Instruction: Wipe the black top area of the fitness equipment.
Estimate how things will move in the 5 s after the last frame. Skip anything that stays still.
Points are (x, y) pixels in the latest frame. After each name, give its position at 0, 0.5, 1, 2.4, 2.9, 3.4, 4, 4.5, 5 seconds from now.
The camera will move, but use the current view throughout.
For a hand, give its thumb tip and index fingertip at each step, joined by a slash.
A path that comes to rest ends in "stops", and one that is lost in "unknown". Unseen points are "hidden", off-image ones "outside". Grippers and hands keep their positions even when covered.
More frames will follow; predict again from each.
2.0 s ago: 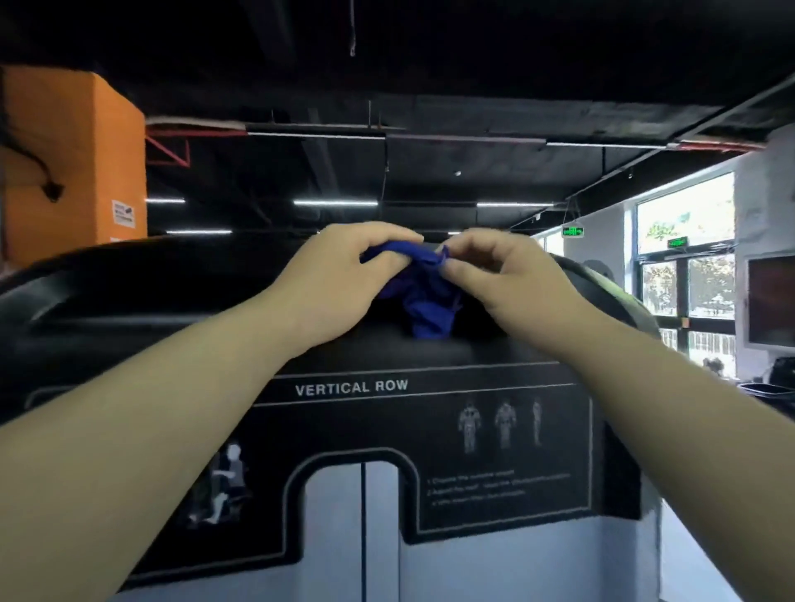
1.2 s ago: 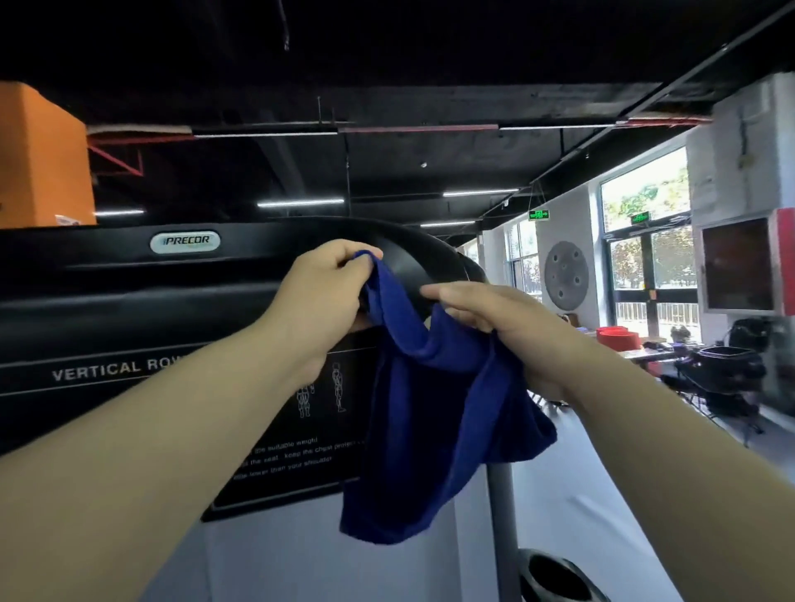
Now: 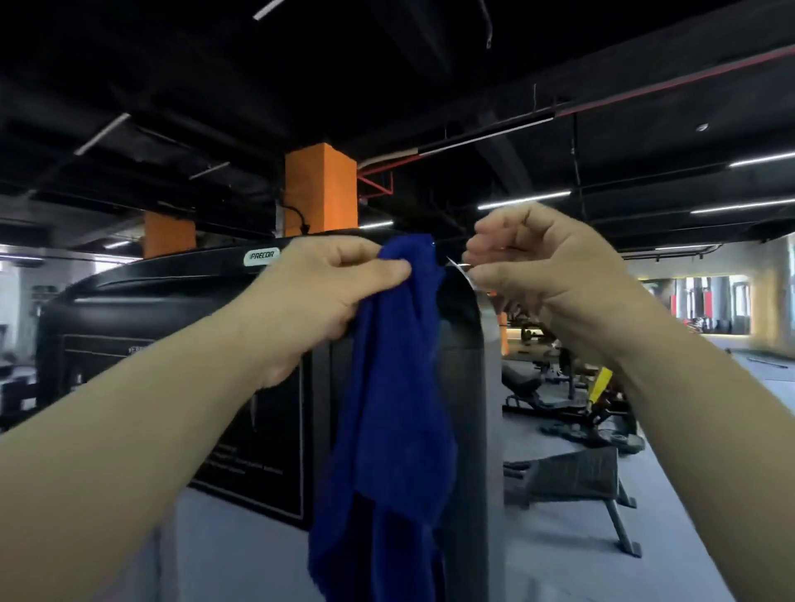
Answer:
blue cleaning cloth: (391, 428) (411, 395) (413, 394) (430, 401) (437, 483) (423, 586) outside outside outside
left hand: (409, 267)/(418, 273) (459, 238)/(468, 251) (456, 252)/(460, 266) (460, 242)/(462, 250) (437, 283)/(434, 261) (408, 386)/(399, 350) (410, 437)/(404, 397) (408, 444)/(399, 409) (412, 470)/(404, 442)
right hand: (465, 284)/(475, 241) (490, 294)/(471, 270) (494, 309)/(479, 271) (488, 306)/(480, 273) (465, 340)/(463, 280) (477, 346)/(490, 293) (467, 399)/(499, 340) (468, 403)/(502, 344) (467, 404)/(501, 348)

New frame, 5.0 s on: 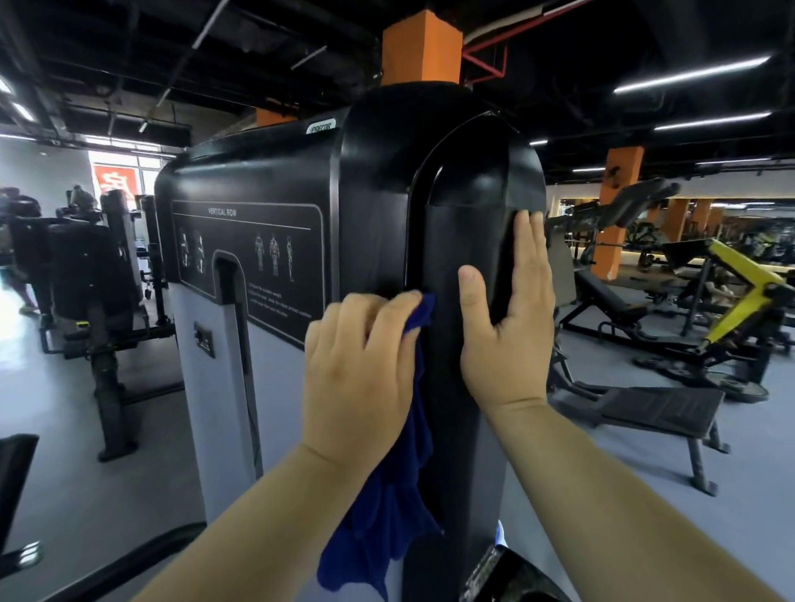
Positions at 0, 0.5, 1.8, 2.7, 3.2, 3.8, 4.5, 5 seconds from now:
blue cleaning cloth: (388, 490) (396, 503) (438, 476) (342, 586) outside (405, 524) (308, 587) outside
left hand: (407, 323)/(405, 298) (406, 333)/(401, 313) (417, 355)/(412, 334) (407, 448)/(399, 425) (406, 504)/(401, 479) (400, 541)/(399, 519) (405, 535)/(399, 520) (405, 592)/(399, 572)
right hand: (473, 268)/(529, 214) (476, 305)/(523, 252) (467, 312)/(454, 271) (435, 366)/(397, 352) (433, 373)/(393, 350) (421, 381)/(385, 366) (422, 420)/(384, 392) (423, 432)/(381, 401)

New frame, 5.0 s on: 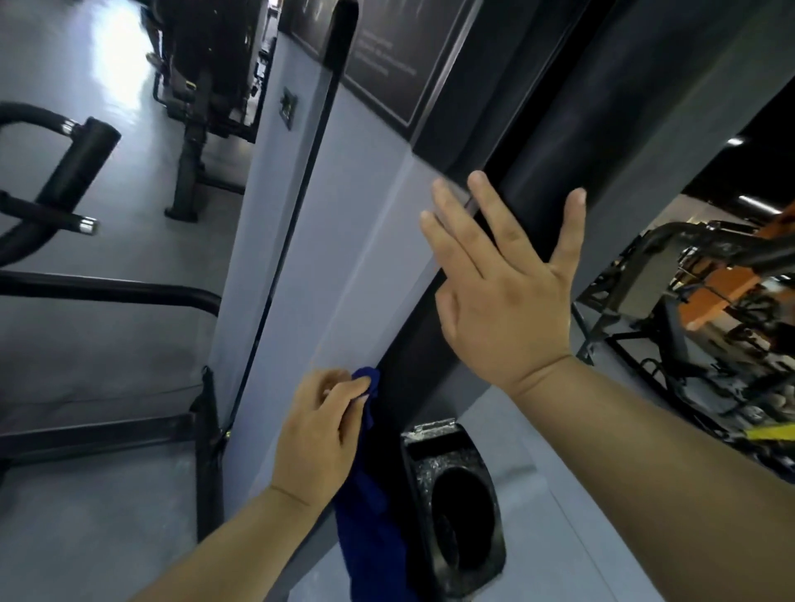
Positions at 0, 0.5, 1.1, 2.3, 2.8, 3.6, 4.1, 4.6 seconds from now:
blue cleaning cloth: (370, 515) (255, 375) (254, 443) (203, 520) (278, 518) outside outside outside
left hand: (360, 396)/(363, 380) (344, 416)/(345, 403) (340, 416)/(340, 399) (285, 497)/(290, 485) (270, 520)/(275, 507) (247, 566)/(250, 558) (244, 569)/(247, 564) (245, 576)/(246, 570)
right hand: (466, 255)/(440, 202) (430, 313)/(405, 258) (384, 379)/(361, 322) (332, 472)/(297, 432) (292, 511)/(280, 479) (278, 533)/(263, 510) (270, 541)/(256, 518) (256, 559)/(238, 542)

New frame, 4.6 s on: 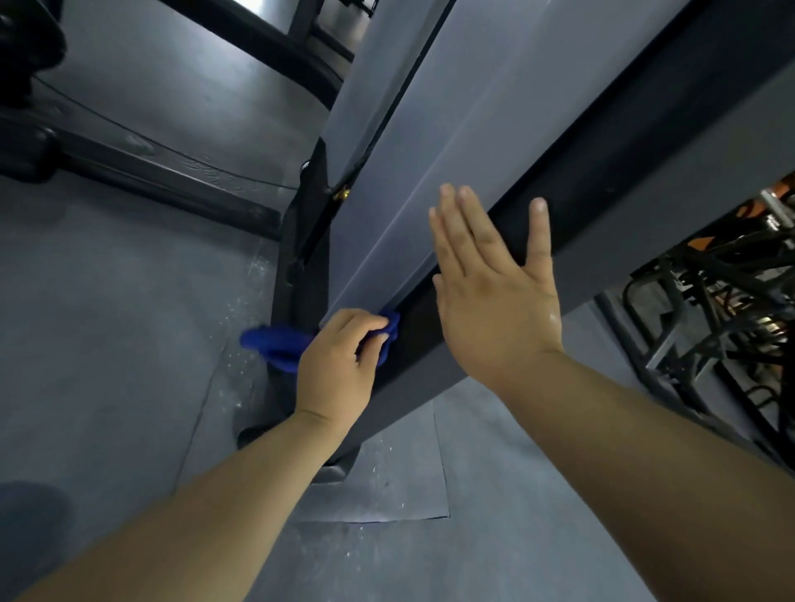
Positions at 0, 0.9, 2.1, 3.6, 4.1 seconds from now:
blue cleaning cloth: (283, 348) (269, 361) (230, 431) (222, 238) hidden
left hand: (376, 336)/(379, 326) (340, 365)/(341, 356) (287, 412)/(289, 414) (240, 79)/(262, 94) unknown
right hand: (442, 267)/(438, 190) (404, 287)/(398, 218) (318, 351)/(317, 295) (270, 212)/(245, 231) unknown

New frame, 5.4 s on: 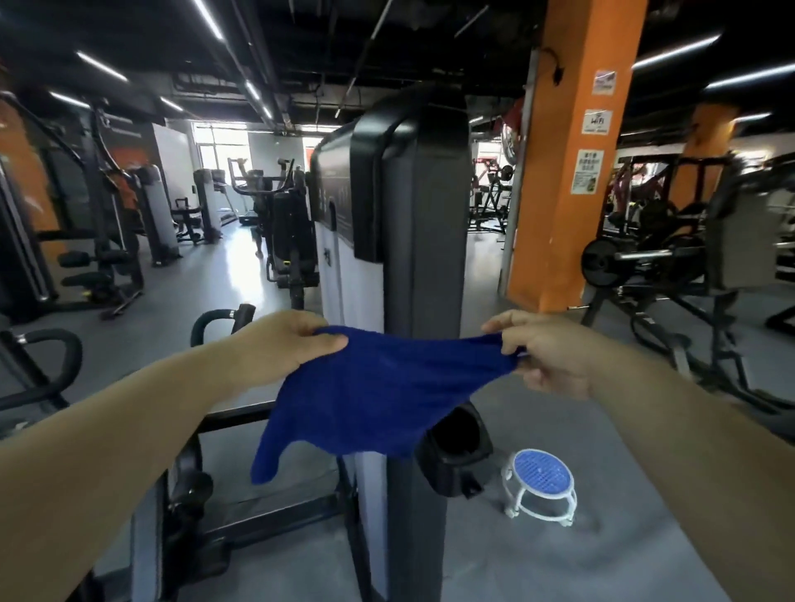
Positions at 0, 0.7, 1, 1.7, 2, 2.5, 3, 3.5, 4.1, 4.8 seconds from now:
blue cleaning cloth: (373, 391) (600, 278) (566, 237) (462, 151) (474, 152) (488, 169) (469, 147) (479, 209) (477, 212) (482, 274)
left hand: (346, 337)/(337, 359) (577, 210)/(580, 216) (555, 179)/(553, 175) (460, 140)/(423, 106) (453, 143)/(418, 106) (449, 147)/(418, 111) (459, 165)/(448, 125) (462, 175)/(452, 128) (460, 196)/(459, 143) (461, 225)/(464, 182)
right hand: (504, 358)/(480, 342) (587, 231)/(575, 226) (554, 179)/(558, 168) (470, 119)/(452, 96) (458, 100)/(430, 98) (477, 112)/(449, 100) (473, 163)/(472, 131) (476, 172)/(475, 153) (480, 165)/(476, 144) (469, 238)/(473, 222)

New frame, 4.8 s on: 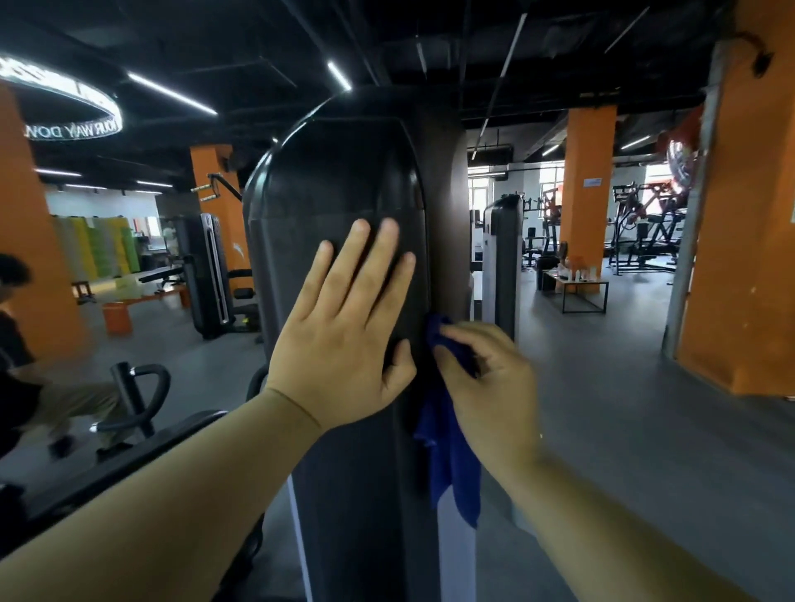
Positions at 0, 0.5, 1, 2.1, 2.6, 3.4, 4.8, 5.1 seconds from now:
blue cleaning cloth: (447, 428) (449, 466) (452, 472) outside (454, 587) outside outside outside
left hand: (401, 329)/(403, 250) (409, 361)/(415, 323) (408, 375)/(419, 339) (415, 471)/(424, 433) (427, 481)/(431, 450) (435, 522)/(434, 486) outside/(465, 562) outside
right hand: (437, 347)/(433, 322) (442, 392)/(435, 371) (445, 390)/(440, 370) (447, 566)/(445, 552) (452, 591)/(441, 575) (453, 593)/(445, 574) outside outside

